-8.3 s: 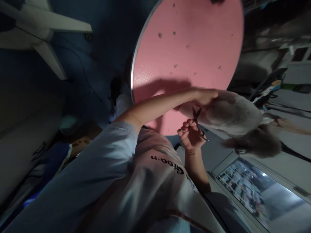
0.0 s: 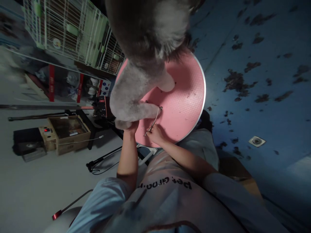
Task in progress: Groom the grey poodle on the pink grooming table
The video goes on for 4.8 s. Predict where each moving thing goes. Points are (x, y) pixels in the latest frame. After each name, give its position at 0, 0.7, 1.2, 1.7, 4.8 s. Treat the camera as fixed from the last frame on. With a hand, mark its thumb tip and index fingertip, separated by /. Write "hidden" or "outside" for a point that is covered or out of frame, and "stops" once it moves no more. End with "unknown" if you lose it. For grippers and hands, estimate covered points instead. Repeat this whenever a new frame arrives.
curved metal grooming scissors: (153, 124) (154, 124) (157, 123) (162, 123) hidden
left hand: (123, 111)/(131, 108) (122, 111)/(129, 108) (123, 112)/(130, 109) (124, 114)/(129, 109) (125, 123)/(131, 117)
right hand: (147, 133)/(149, 129) (148, 134)/(150, 130) (151, 135)/(152, 130) (159, 136)/(159, 131) unknown

